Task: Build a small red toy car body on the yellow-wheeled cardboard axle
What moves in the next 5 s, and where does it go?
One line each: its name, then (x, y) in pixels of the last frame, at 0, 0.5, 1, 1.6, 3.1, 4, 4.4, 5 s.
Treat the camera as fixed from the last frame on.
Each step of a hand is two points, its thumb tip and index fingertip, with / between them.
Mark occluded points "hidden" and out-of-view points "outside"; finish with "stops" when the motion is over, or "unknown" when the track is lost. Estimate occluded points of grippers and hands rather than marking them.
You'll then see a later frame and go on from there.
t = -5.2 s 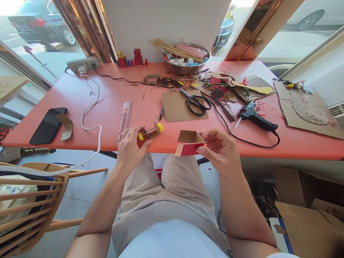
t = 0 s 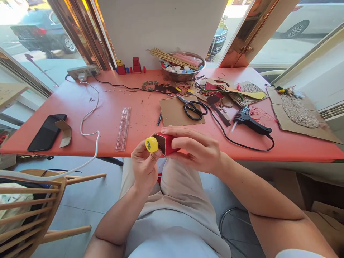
yellow-wheeled cardboard axle: (157, 145) (156, 135) (166, 130) (159, 127) (159, 127) (157, 130) (153, 124) (151, 120)
red folded cardboard car body: (168, 144) (168, 136) (155, 129) (148, 125) (155, 127) (151, 133) (148, 126) (145, 121)
black-handled scissors: (192, 108) (192, 108) (192, 108) (192, 108) (192, 108) (192, 108) (189, 108) (186, 136)
left hand: (161, 148)/(157, 143) (156, 139)/(157, 135) (145, 133)/(147, 120) (141, 125)/(148, 118) (155, 127)/(152, 121) (154, 132)/(150, 128) (150, 125)/(146, 122) (145, 120)/(141, 119)
right hand: (164, 154)/(167, 151) (158, 145)/(165, 142) (147, 139)/(156, 121) (143, 135)/(150, 112) (163, 138)/(153, 126) (172, 136)/(160, 125) (193, 114)/(194, 114) (190, 145)/(187, 150)

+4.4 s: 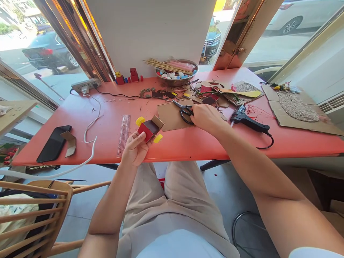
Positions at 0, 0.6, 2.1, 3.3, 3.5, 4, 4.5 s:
yellow-wheeled cardboard axle: (150, 130) (149, 126) (159, 128) (168, 128) (165, 129) (147, 137) (159, 135)
red folded cardboard car body: (146, 132) (144, 127) (152, 128) (161, 127) (158, 128) (145, 132) (156, 131)
black-handled scissors: (185, 112) (182, 139) (180, 142) (185, 136) (193, 123) (205, 117) (210, 116)
left hand: (147, 131)/(144, 128) (143, 126)/(140, 125) (152, 129)/(149, 124) (163, 127)/(160, 123) (159, 128)/(157, 127) (146, 132)/(147, 116) (151, 126)/(154, 121)
right hand: (190, 117)/(191, 117) (185, 148)/(185, 152) (173, 143)/(177, 145) (179, 138)/(180, 139) (188, 126)/(188, 129) (202, 119)/(206, 122) (174, 136)/(165, 132)

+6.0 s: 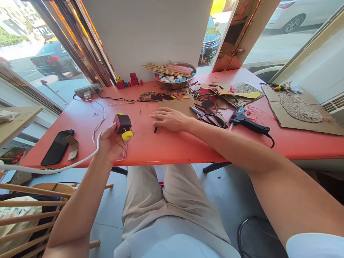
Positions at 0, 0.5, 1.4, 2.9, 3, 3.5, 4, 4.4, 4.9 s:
yellow-wheeled cardboard axle: (125, 128) (149, 125) (156, 131) stops
red folded cardboard car body: (119, 124) (147, 128) (151, 131) (149, 132) (149, 131) (144, 124) (134, 128) stops
black hot glue gun: (246, 121) (246, 121) (246, 121) (337, 77) (343, 75) (233, 110) (154, 106) (159, 109) (157, 111)
square brown cardboard sheet: (178, 108) (186, 105) (183, 107) stops
black pen: (156, 128) (161, 116) stops
left hand: (118, 123)/(118, 118) (148, 132)/(146, 121) (153, 135)/(151, 128) (145, 132)/(145, 124) (146, 132)/(145, 125) (144, 123)/(139, 114) (134, 130)/(126, 120) stops
right hand: (157, 123)/(151, 127) (164, 113)/(155, 111) (173, 126)/(167, 125) (278, 99)/(273, 100) (286, 98)/(283, 96) (240, 111)/(228, 129) (173, 115)/(183, 134) stops

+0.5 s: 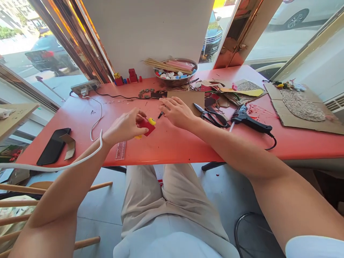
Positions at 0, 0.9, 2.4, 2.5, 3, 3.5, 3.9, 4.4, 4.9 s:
yellow-wheeled cardboard axle: (149, 124) (156, 129) stops
red folded cardboard car body: (146, 127) (151, 129) (149, 130) (149, 129) (143, 122) (133, 126) stops
black hot glue gun: (248, 120) (248, 120) (320, 82) (331, 79) (241, 110) (181, 113) stops
left hand: (147, 130)/(145, 119) (153, 134)/(151, 126) (145, 131)/(145, 123) (145, 131)/(144, 123) (143, 121)/(139, 112) (133, 128)/(125, 118) (133, 129)/(125, 118) (133, 129)/(126, 119) (133, 129)/(123, 116)
right hand: (164, 112)/(155, 109) (173, 125)/(167, 123) (282, 97)/(277, 98) (291, 96)/(287, 94) (246, 110)/(231, 128) (174, 113)/(183, 133) (176, 114)/(185, 134) (173, 113)/(186, 133) (175, 115)/(189, 135)

